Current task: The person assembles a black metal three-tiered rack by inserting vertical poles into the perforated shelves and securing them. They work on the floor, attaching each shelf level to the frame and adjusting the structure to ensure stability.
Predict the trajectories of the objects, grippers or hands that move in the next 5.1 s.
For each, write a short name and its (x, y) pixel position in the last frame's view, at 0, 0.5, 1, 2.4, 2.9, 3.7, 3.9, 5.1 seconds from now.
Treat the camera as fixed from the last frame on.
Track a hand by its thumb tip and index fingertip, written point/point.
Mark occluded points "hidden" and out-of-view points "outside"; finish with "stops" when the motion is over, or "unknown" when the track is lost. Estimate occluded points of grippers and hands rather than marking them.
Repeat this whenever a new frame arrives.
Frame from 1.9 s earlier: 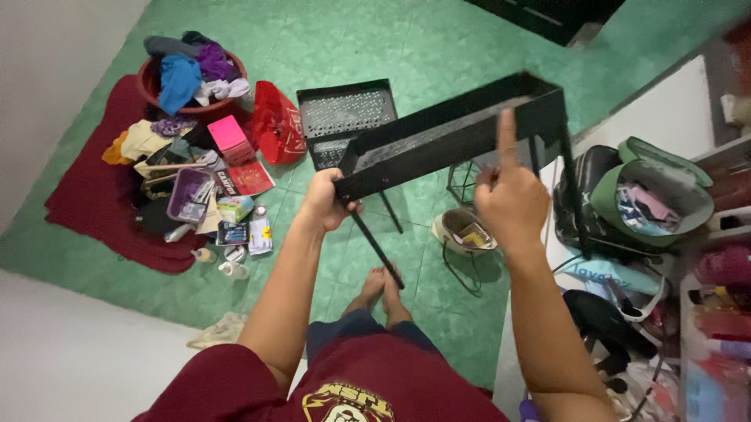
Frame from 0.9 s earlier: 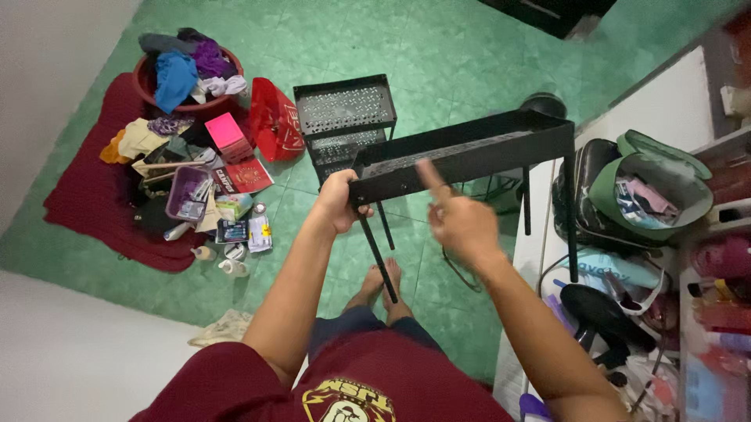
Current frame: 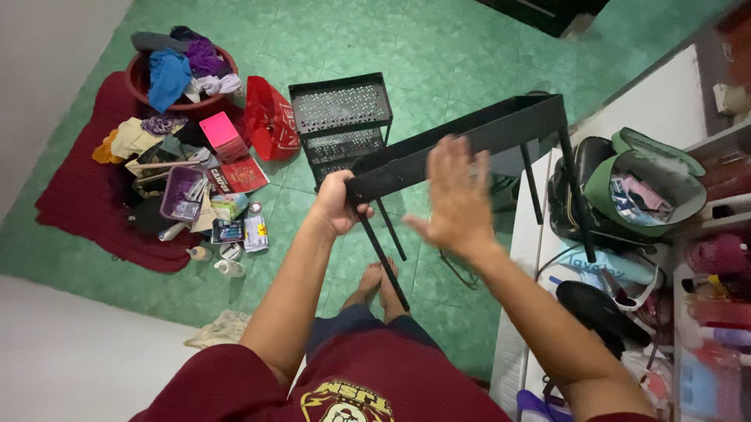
black perforated shelf tray with four poles: (458, 147) (459, 146) (440, 133) (445, 128) (461, 129) (458, 137) (447, 139) (372, 62)
left hand: (353, 175)/(364, 183) (357, 174)/(368, 183) (355, 174)/(370, 180) (349, 173)/(362, 177) (355, 173)/(361, 180) (357, 171)/(368, 179) (343, 173)/(354, 178) (275, 90)/(286, 75)
right hand: (402, 218)/(438, 149) (442, 178)/(494, 118) (398, 230)/(377, 182) (438, 208)/(440, 202) (420, 212)/(425, 209) (402, 208)/(420, 154) (452, 159)/(508, 97) (467, 115)/(444, 116)

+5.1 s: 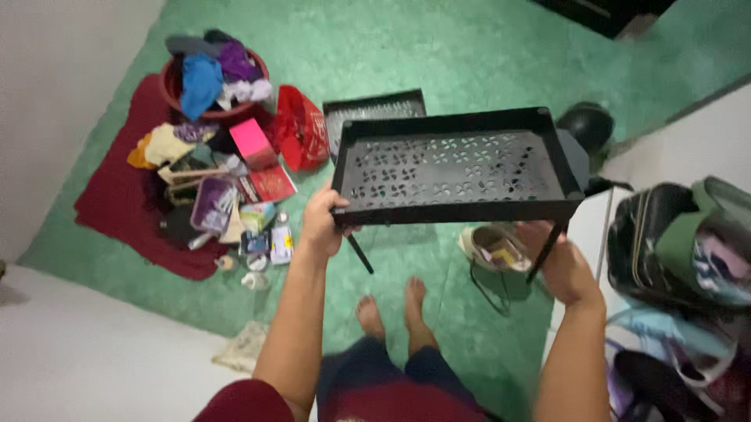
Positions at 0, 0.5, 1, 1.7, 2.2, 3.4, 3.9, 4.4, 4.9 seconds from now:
black perforated shelf tray with four poles: (451, 168) (425, 88) (428, 36) (403, 38) (386, 43) (365, 32) (356, 23) (363, 25) (359, 28)
left hand: (342, 198)/(353, 178) (324, 125)/(316, 79) (365, 112)/(313, 40) (341, 111)/(287, 49) (316, 102)/(297, 65) (288, 92)/(272, 78) (295, 105)/(281, 96) stops
right hand: (562, 233)/(527, 222) (476, 156)/(478, 156) (481, 112)/(477, 116) (474, 113)/(471, 124) (454, 110)/(451, 120) (435, 79)/(439, 80) (440, 83)/(439, 80) (441, 91)/(440, 86) (437, 90)/(437, 86)

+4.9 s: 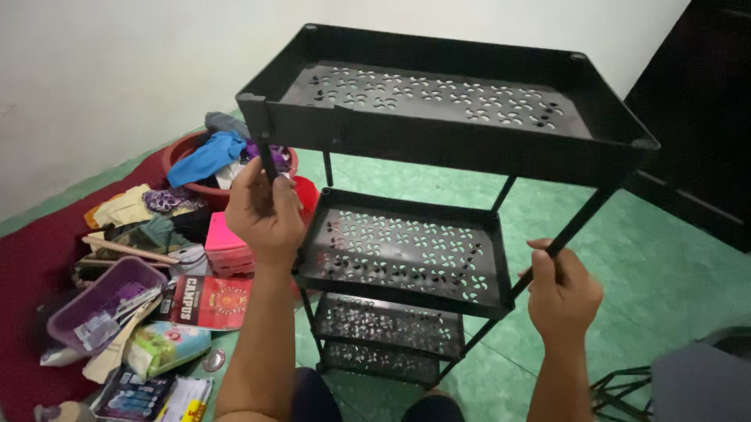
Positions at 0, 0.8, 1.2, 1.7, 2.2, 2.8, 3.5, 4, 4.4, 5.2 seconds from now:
left hand: (281, 177)/(266, 155) (276, 179)/(263, 159) (276, 182)/(265, 155) (275, 183)/(267, 154) (277, 187)/(266, 160) (280, 187)/(274, 158) (281, 186)/(276, 157) (276, 187)/(270, 158) (272, 193)/(281, 174) (338, 165)/(336, 153)
right hand: (537, 249)/(535, 241) (541, 252)/(538, 247) (541, 257)/(538, 251) (544, 254)/(539, 247) (545, 250)/(542, 243) (551, 256)/(550, 247) (545, 256)/(546, 254) (537, 254)/(539, 251) (535, 253)/(537, 255) (527, 195)/(549, 179)

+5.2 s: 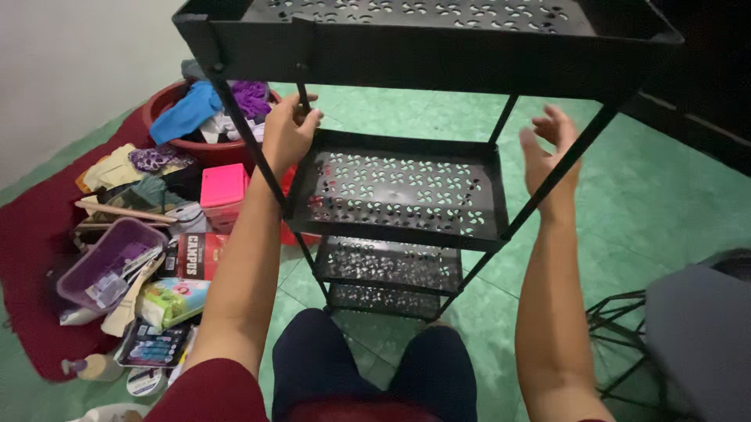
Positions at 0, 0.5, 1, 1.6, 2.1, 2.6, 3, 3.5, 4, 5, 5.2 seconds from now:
black perforated shelf tray with four poles: (422, 23) (416, 27) (420, 27) (416, 28) (421, 29) (422, 32) (414, 25) (407, 26) (412, 33) (426, 27) (432, 30)
left hand: (317, 111)/(314, 98) (315, 115)/(315, 111) (316, 114)/(316, 112) (315, 114)/(315, 114) (316, 117)/(311, 117) stops
right hand: (524, 127)/(547, 107) (492, 114)/(489, 108) (494, 115)/(491, 107) (493, 117)/(492, 109) (495, 120)/(493, 112) (506, 109)/(500, 110) (505, 89)/(497, 115) (500, 88)/(490, 121) (495, 101)/(491, 121) (498, 89)/(497, 110) (499, 88)/(496, 109)

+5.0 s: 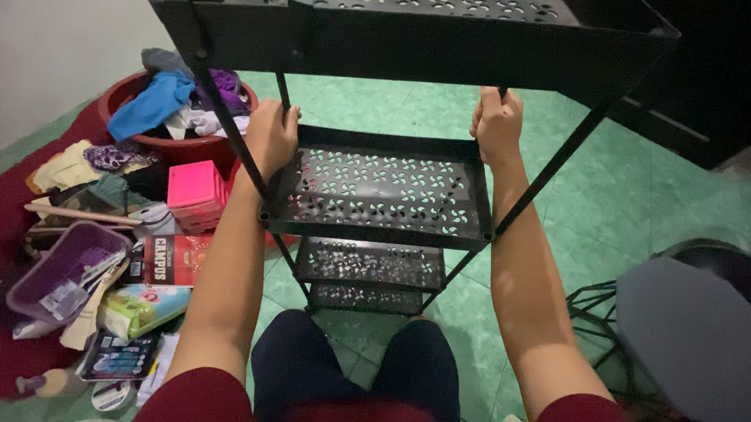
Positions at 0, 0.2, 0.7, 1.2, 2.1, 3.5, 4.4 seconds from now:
black perforated shelf tray with four poles: (413, 19) (419, 23) (430, 23) (424, 17) (425, 35) (418, 12) (418, 7)
left hand: (296, 110)/(292, 115) (297, 109)/(293, 116) (300, 108)/(298, 119) (275, 63)/(293, 88) (279, 66)/(291, 95) (279, 62)/(291, 94) (282, 65)/(295, 89)

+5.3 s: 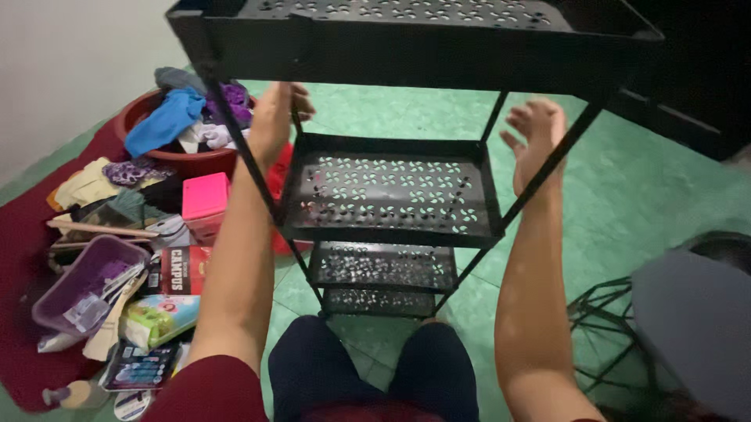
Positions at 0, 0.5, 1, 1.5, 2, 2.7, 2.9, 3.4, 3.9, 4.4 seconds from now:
black perforated shelf tray with four poles: (411, 21) (387, 65) (397, 74) (404, 82) (405, 81) (410, 82) (414, 80) (401, 84) (399, 88) (393, 83)
left hand: (279, 77)/(299, 92) (272, 190)/(283, 188) (274, 192)/(280, 188) (282, 195)/(284, 193) (274, 210)/(272, 202) (287, 201)/(282, 197) (308, 230)/(302, 238) (486, 254)/(482, 246) (486, 248)/(482, 241) (489, 247)/(487, 242)
right hand: (537, 107)/(528, 105) (523, 207)/(506, 196) (510, 210)/(502, 201) (505, 215)/(504, 204) (504, 213)/(504, 205) (520, 200)/(517, 179) (556, 163)/(544, 149) (546, 133)/(537, 163) (533, 143)/(526, 159) (532, 148)/(529, 165)

